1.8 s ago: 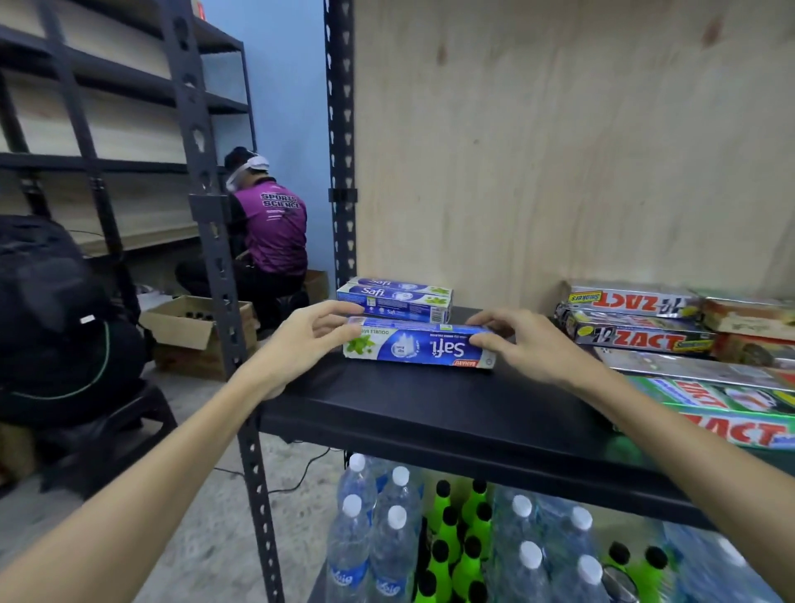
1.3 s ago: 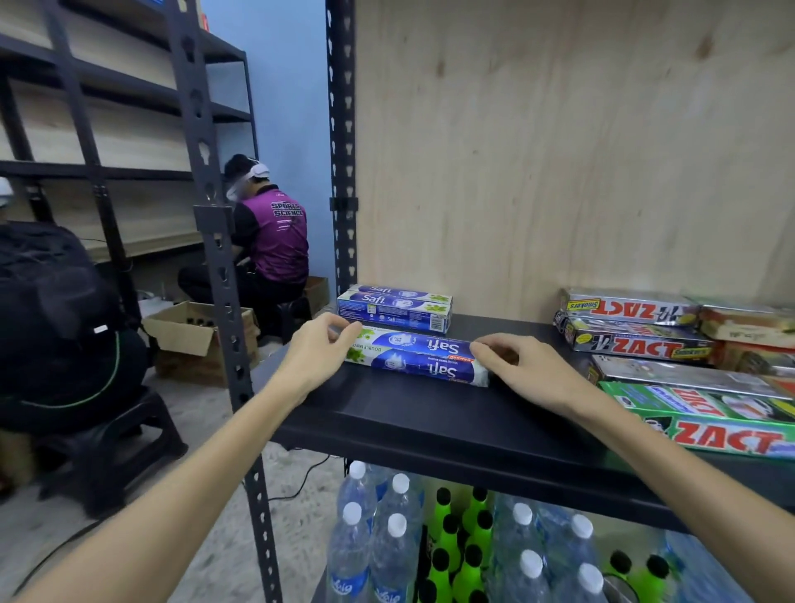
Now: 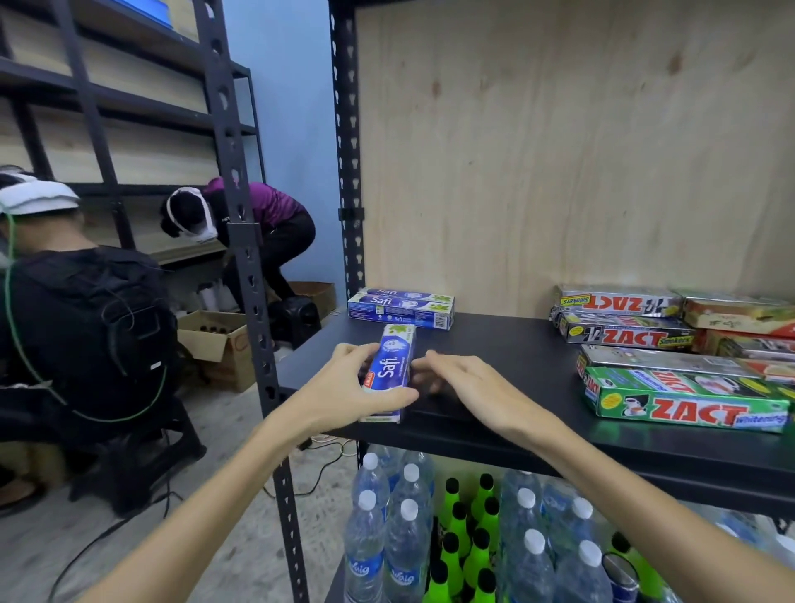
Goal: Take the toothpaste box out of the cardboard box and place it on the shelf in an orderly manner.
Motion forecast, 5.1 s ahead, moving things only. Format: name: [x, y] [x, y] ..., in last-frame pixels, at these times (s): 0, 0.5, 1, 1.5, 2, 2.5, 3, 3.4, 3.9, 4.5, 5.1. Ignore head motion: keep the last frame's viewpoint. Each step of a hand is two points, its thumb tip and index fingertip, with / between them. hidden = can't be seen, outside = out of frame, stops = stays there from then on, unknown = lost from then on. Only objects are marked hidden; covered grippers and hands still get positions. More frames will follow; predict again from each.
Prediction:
blue Safi toothpaste box: [390, 370] [399, 346] [395, 325] [393, 324] [397, 327] [399, 326] [378, 322] stops
green Zact Whitening toothpaste box: [686, 399] [686, 399] [686, 399] [686, 399] [686, 399] [686, 399] [686, 399] [655, 399] [660, 382] [692, 355] [692, 355]
silver Zact Smokers toothpaste box: [665, 362] [665, 362] [665, 362] [665, 362] [665, 362] [665, 362] [665, 362] [665, 362] [669, 353] [662, 332] [662, 332]
left hand: [416, 395]/[392, 345] [363, 358]/[352, 330] [372, 328]/[347, 312] [376, 320]/[356, 312] [376, 326]/[348, 299] [395, 326]/[360, 284] [530, 341]/[496, 308] [666, 384]/[619, 333] [639, 399]/[621, 347] [738, 350]/[703, 308] [741, 320]/[733, 315]
right hand: [428, 352]/[406, 372] [439, 344]/[454, 326] [421, 329]/[451, 316] [421, 322]/[435, 318] [420, 324]/[438, 323] [435, 328]/[465, 309] [568, 340]/[599, 305] [757, 404]/outside outside outside outside

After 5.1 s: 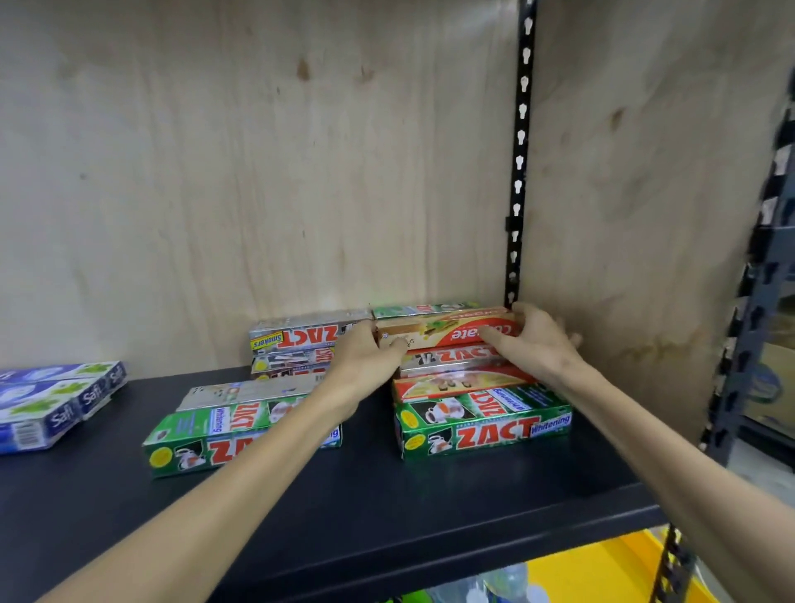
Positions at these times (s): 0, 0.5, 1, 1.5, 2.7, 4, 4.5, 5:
red and gold Colgate toothpaste box: [447, 329] [398, 419] [369, 466] [362, 464] stops
green Zact Whitening toothpaste box: [425, 310] [425, 310] [425, 310] [425, 310] [431, 326] [325, 392] stops
silver Zact Smokers toothpaste box: [308, 332] [308, 332] [308, 332] [308, 332] [308, 332] [308, 332] [314, 331] [352, 314]
left hand: [401, 339]/[399, 333] [313, 461]/[296, 430] [275, 504]/[238, 480] [327, 362]/[315, 354] [397, 317]/[377, 301] [228, 353]/[246, 353] [261, 338]/[261, 338] [301, 315]/[290, 311]
right hand: [479, 324]/[509, 307] [470, 418]/[498, 376] [439, 478]/[467, 429] [468, 342]/[488, 333] [463, 323]/[483, 310] [369, 348]/[389, 352] [367, 325]/[371, 320] [400, 303]/[403, 303]

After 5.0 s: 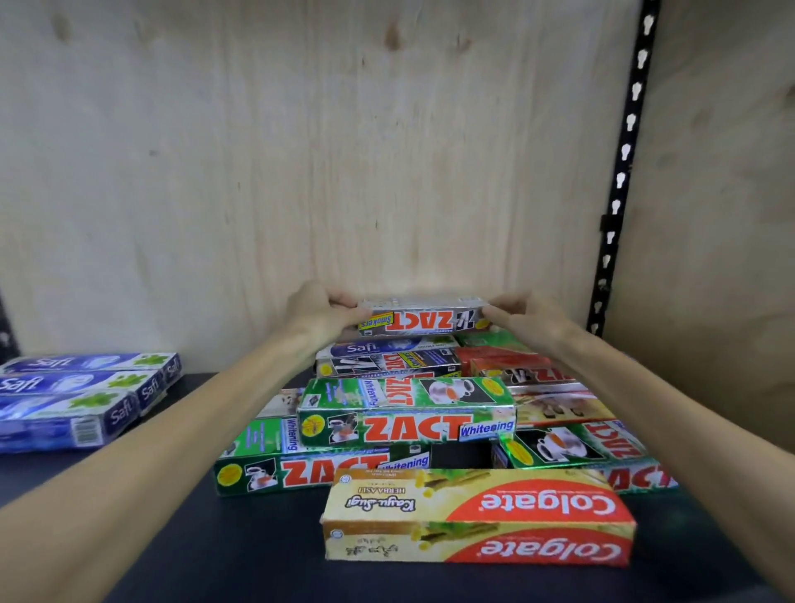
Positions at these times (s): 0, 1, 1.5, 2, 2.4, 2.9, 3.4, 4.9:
silver Zact Smokers toothpaste box: [421, 317] [525, 328] stops
blue Safi toothpaste box: [385, 346] [385, 346] [385, 346] [385, 346] [372, 351] [311, 364] [311, 344] [11, 451]
left hand: [370, 316]/[359, 310] [476, 333]/[468, 311] [454, 325]/[439, 299] [330, 344]/[331, 333] [312, 353]/[317, 340] [245, 377]/[240, 357] [246, 354]/[232, 329] outside
right hand: [481, 309]/[481, 308] [574, 326]/[583, 309] [559, 321]/[571, 303] [420, 344]/[418, 323] [414, 345]/[401, 352] [349, 338]/[348, 326] [335, 347]/[347, 317] outside/[104, 412]

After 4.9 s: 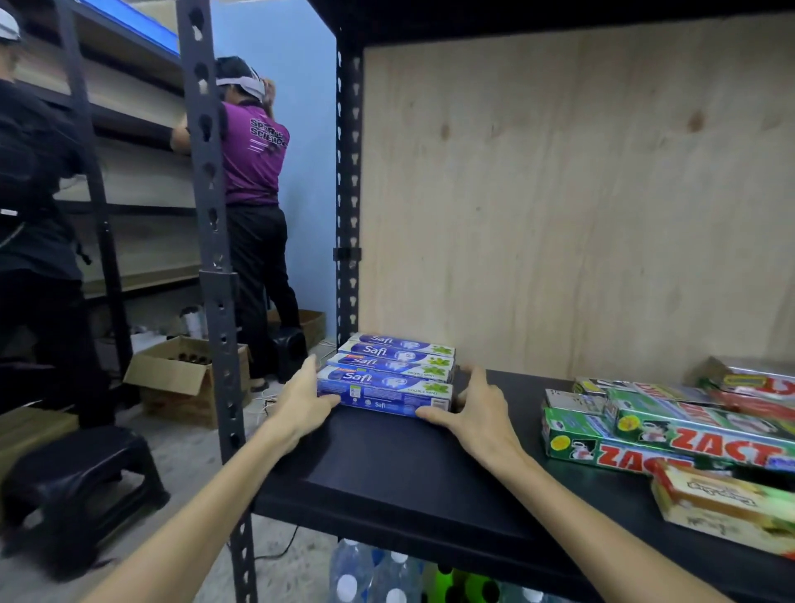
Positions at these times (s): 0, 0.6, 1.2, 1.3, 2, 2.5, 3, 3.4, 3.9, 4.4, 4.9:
green Zact Whitening toothpaste box: [702, 430] [702, 430] [702, 430] [702, 430] [705, 429] [623, 414] [617, 402] [581, 393] [564, 368] [515, 366] [511, 366]
left hand: [337, 398]/[314, 361] [361, 405]/[333, 362] [435, 419]/[414, 372] [481, 418]/[457, 372] [656, 421]/[629, 386] [557, 396]/[543, 372] [655, 420]/[613, 404] [566, 419]/[547, 377] [523, 370]/[514, 348] [479, 368]/[473, 346] [473, 367]/[467, 347]
right hand: [414, 410]/[456, 380] [413, 404]/[440, 391] [494, 418]/[521, 382] [551, 412]/[575, 373] outside/[780, 413] [696, 433]/[690, 403] [670, 423]/[635, 417] [637, 389]/[633, 359] [608, 379]/[604, 352] [546, 379]/[556, 361] [536, 375]/[564, 353]

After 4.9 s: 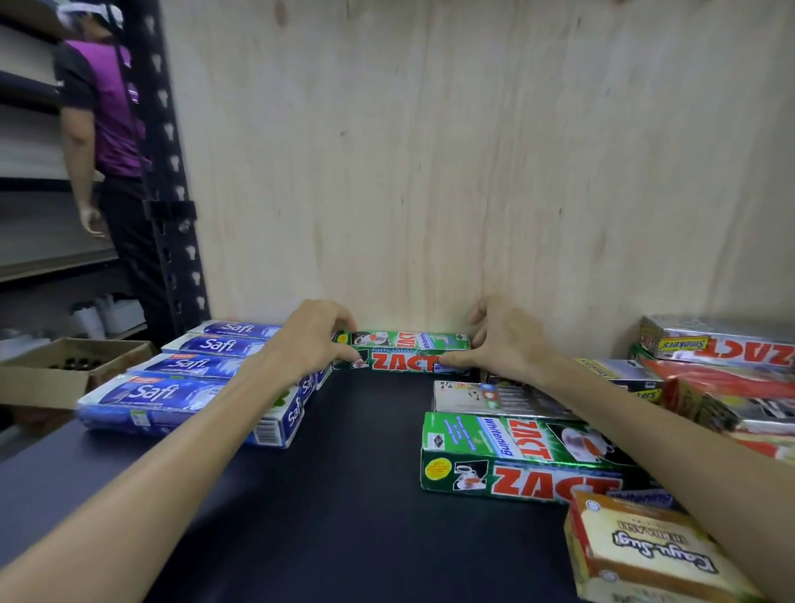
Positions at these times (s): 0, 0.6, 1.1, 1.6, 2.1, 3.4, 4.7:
green Zact Whitening toothpaste box: [534, 460] [534, 460] [534, 460] [639, 483] [643, 497] outside [407, 374]
left hand: [358, 355]/[352, 329] [424, 348]/[426, 347] [480, 353]/[468, 359] [507, 358]/[550, 386] [538, 464]/[526, 403] outside/[345, 583] [356, 376]/[364, 349]
right hand: [434, 360]/[472, 327] [505, 333]/[514, 337] [656, 442]/[626, 381] [662, 461]/[645, 388] [689, 486]/[659, 435] outside [439, 377]/[464, 355]

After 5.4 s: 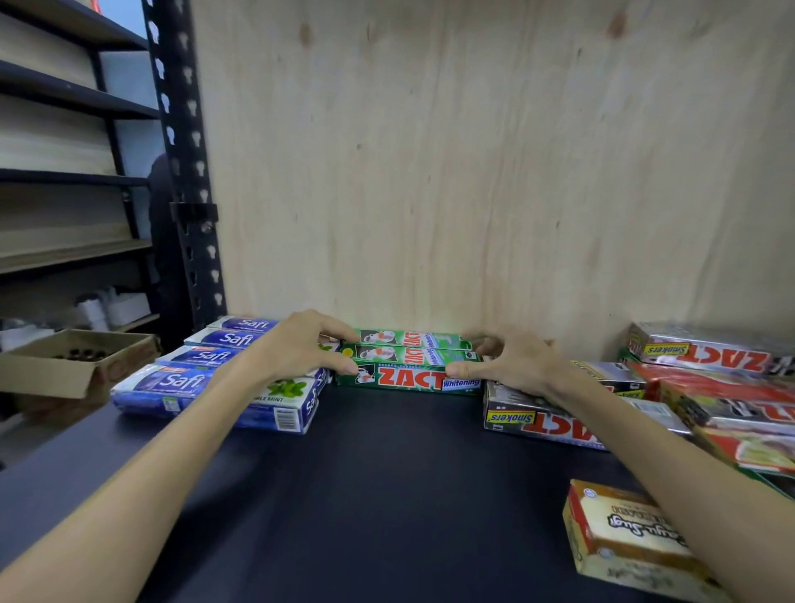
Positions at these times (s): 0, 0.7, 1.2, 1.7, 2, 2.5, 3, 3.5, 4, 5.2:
green Zact Whitening toothpaste box: outside outside outside outside outside outside [754, 469] [730, 424] [469, 378] [406, 384]
left hand: [359, 368]/[362, 337] [359, 369]/[346, 332] [355, 369]/[338, 337] [362, 360]/[353, 329] [378, 341]/[363, 322] [505, 366]/[470, 330] outside/[747, 481] outside/[791, 424] [439, 385]/[388, 353] [357, 384]/[349, 342]
right hand: [446, 365]/[460, 338] [452, 352]/[475, 360] [450, 365]/[472, 343] [454, 353]/[466, 330] [452, 354]/[469, 331] [599, 363]/[611, 338] outside outside [577, 410]/[618, 392] [450, 387]/[470, 353]

